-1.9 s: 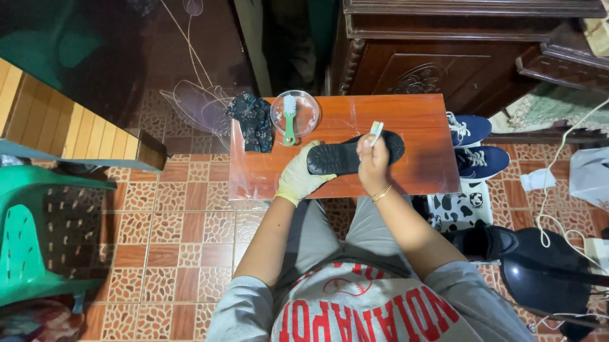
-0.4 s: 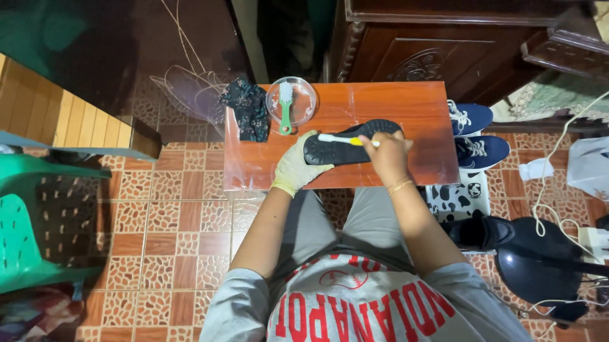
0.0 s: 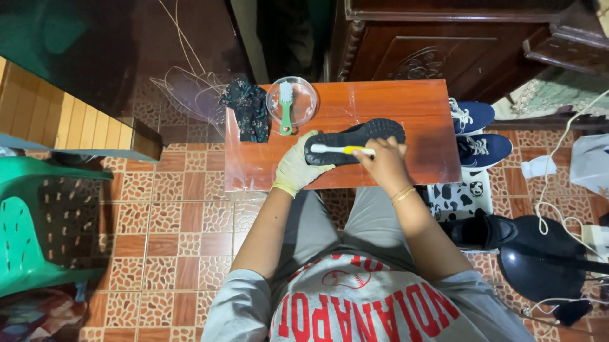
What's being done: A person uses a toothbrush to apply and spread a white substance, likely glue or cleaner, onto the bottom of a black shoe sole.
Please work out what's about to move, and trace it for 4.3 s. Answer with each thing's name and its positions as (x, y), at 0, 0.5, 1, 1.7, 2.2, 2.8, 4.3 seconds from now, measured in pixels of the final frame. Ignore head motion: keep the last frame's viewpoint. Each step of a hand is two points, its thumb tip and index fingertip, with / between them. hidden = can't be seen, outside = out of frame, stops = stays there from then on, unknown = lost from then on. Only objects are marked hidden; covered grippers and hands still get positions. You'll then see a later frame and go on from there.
white and yellow toothbrush: (344, 150) (350, 144) (343, 153) (346, 157) (365, 141) (345, 142) (342, 145)
right hand: (353, 155)/(368, 156) (360, 149)/(374, 154) (353, 160)/(367, 161) (355, 162)/(370, 164) (374, 148)/(387, 154) (354, 148)/(368, 150) (353, 152)/(366, 154)

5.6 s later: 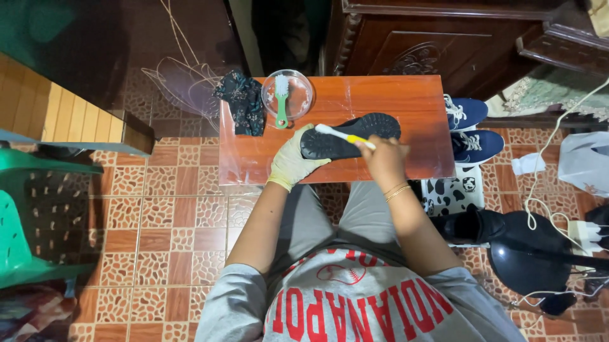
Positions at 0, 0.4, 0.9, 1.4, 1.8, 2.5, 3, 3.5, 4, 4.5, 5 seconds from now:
white and yellow toothbrush: (347, 138) (350, 132) (347, 143) (360, 133) (332, 146) (345, 152) (376, 133) (373, 150) (384, 133) (391, 146) (398, 147)
right hand: (356, 145)/(368, 151) (361, 141)/(374, 145) (357, 149)/(369, 151) (371, 140)/(381, 145) (344, 149)/(357, 148) (355, 155)/(369, 154) (384, 138)/(399, 142) (382, 150)/(395, 152) (393, 138)/(405, 144) (399, 148)/(411, 151) (405, 149)/(416, 153)

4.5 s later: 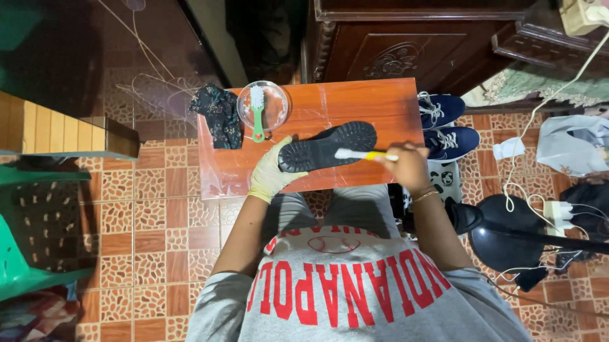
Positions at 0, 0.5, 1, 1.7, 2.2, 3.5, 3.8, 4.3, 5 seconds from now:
white and yellow toothbrush: (367, 155) (375, 154) (390, 148) (399, 155) (386, 140) (357, 147) (355, 144) (362, 134) (324, 154)
right hand: (375, 158)/(386, 159) (380, 158)/(392, 159) (393, 151)/(402, 161) (405, 157)/(413, 166) (392, 142)/(401, 154) (365, 149)/(375, 150) (361, 146)/(372, 150) (368, 140)/(379, 142) (333, 154)/(347, 154)

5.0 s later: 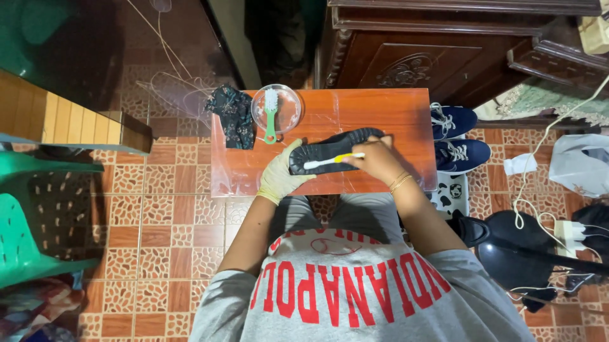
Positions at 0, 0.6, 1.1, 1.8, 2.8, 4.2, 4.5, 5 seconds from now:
white and yellow toothbrush: (335, 160) (320, 163) (335, 156) (363, 166) (384, 151) (398, 163) (397, 162) (404, 140)
right hand: (344, 160)/(357, 160) (329, 160)/(342, 155) (342, 159)/(356, 157) (372, 169)/(383, 170) (389, 152)/(399, 162) (403, 167)/(409, 177) (402, 167)/(407, 174) (407, 147)/(410, 159)

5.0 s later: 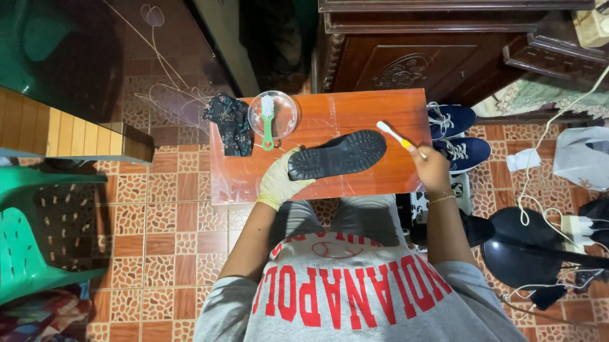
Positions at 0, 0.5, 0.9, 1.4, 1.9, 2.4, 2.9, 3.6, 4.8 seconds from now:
white and yellow toothbrush: (402, 142) (369, 155) (389, 144) (364, 157) (339, 162) (323, 170) (333, 160) (340, 160) (374, 161)
right hand: (406, 148)/(409, 160) (377, 158)/(386, 164) (392, 153)/(401, 159) (373, 162)/(383, 164) (350, 169)/(361, 169) (335, 175)/(347, 174) (343, 166)/(355, 166) (348, 164)/(360, 166) (382, 164)/(394, 168)

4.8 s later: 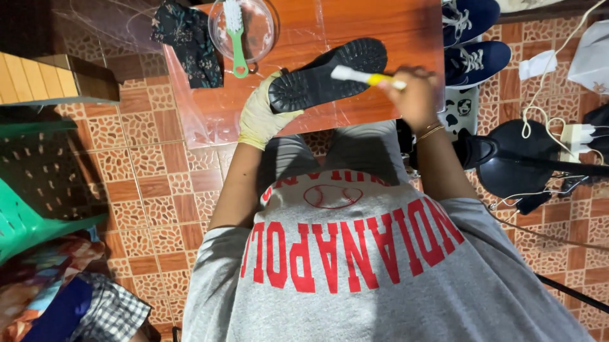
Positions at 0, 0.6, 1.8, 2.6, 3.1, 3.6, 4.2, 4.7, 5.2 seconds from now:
white and yellow toothbrush: (370, 79) (383, 81) (387, 79) (390, 70) (377, 83) (355, 76) (320, 78) (304, 102) (300, 83)
right hand: (379, 82)/(393, 85) (389, 85)/(403, 85) (394, 88)/(402, 92) (397, 78)/(407, 93) (383, 87)/(393, 95) (364, 84)/(375, 88) (335, 85)/(348, 84) (319, 107)/(334, 104) (312, 92)/(329, 91)

